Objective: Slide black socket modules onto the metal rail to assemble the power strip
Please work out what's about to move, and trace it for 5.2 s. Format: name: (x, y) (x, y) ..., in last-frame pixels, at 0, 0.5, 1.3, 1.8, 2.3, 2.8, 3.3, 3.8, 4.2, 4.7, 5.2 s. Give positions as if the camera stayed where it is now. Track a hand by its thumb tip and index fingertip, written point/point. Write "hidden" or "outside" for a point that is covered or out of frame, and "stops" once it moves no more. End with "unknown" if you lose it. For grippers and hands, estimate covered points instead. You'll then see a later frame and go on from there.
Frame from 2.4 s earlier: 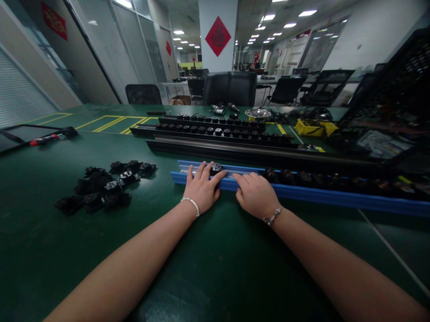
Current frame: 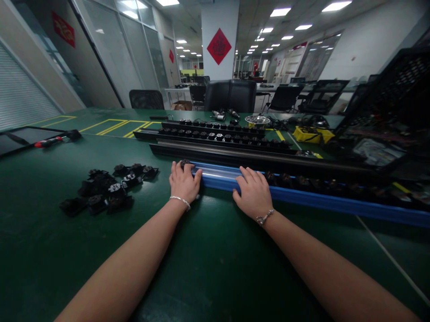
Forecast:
black socket module: (185, 165) (184, 164) (175, 164) (161, 166) (159, 166) stops
black socket module: (270, 178) (270, 178) (270, 178) (270, 178) (270, 178) (270, 178) (267, 174) (259, 175) (250, 176) (241, 175) (232, 172)
left hand: (199, 170)/(192, 166) (198, 170)/(190, 164) (189, 167)/(181, 162) (167, 162)/(168, 168) (166, 156)/(164, 156) (221, 180)/(218, 167) (223, 181)/(219, 169) (223, 181)/(219, 169) (223, 181)/(216, 169) (223, 181)/(215, 171) (230, 191)/(231, 174)
right hand: (236, 188)/(235, 181) (236, 188)/(235, 181) (236, 189)/(236, 182) (236, 190)/(236, 183) (236, 190)/(236, 183) (236, 186)/(237, 175) (259, 178)/(267, 178) (251, 178)/(259, 173) (248, 181)/(254, 172) (247, 187)/(247, 183) (237, 199)/(241, 201)

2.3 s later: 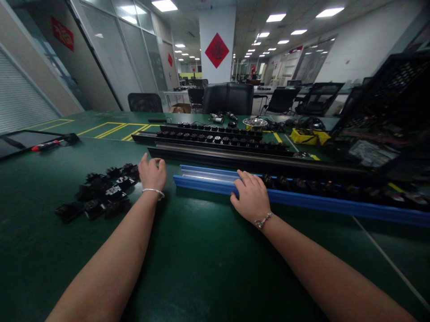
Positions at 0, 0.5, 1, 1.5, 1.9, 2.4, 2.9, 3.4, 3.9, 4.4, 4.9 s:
black socket module: (268, 180) (268, 180) (264, 176) (256, 177) (247, 178) (238, 178) (229, 174) (224, 174) (215, 173) (203, 172) (192, 169)
left hand: (164, 159)/(162, 159) (219, 182)/(216, 170) (220, 184)/(217, 171) (220, 184)/(216, 172) (220, 184)/(214, 171) (220, 183)/(212, 173) (228, 194)/(228, 177) (232, 196)/(232, 176) (226, 191)/(222, 176) (212, 182)/(211, 175) (201, 176)/(200, 173)
right hand: (234, 193)/(234, 186) (234, 189)/(234, 178) (256, 180)/(264, 180) (248, 181)/(256, 175) (245, 184)/(251, 175) (245, 190)/(245, 186) (235, 202)/(239, 204) (233, 200)/(231, 195) (238, 195)/(237, 176) (237, 195)/(238, 181) (238, 195)/(238, 182)

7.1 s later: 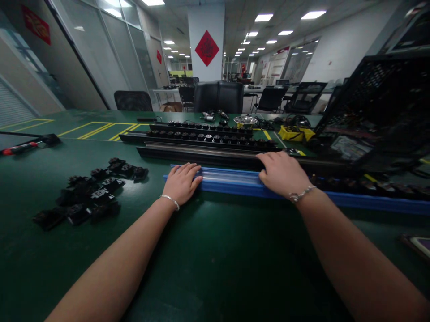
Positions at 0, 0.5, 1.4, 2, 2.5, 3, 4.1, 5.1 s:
black socket module: hidden (265, 177) (244, 175) (236, 175) (229, 174) (221, 174) (207, 171) (184, 168)
left hand: (200, 177)/(201, 168) (201, 176)/(200, 167) (202, 176)/(200, 167) (202, 176)/(201, 168) (201, 177)/(200, 168) (209, 188)/(210, 179) (211, 189)/(215, 172) (193, 175)/(193, 170)
right hand: (262, 169)/(257, 157) (269, 181)/(265, 177) (246, 179)/(243, 171) (238, 180)/(238, 172) (234, 184)/(235, 177) (227, 192)/(223, 177) (223, 193)/(216, 179) (227, 189)/(219, 181)

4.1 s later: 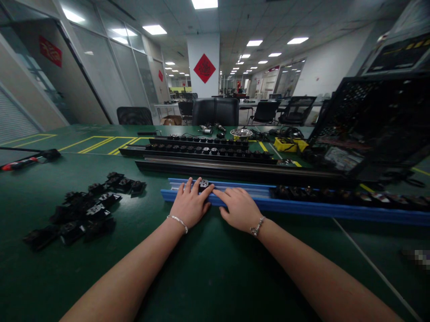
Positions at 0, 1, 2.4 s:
black socket module: (204, 185) (181, 183) (147, 184)
left hand: (208, 203)/(212, 185) (190, 189)/(190, 184) (158, 180)/(157, 182)

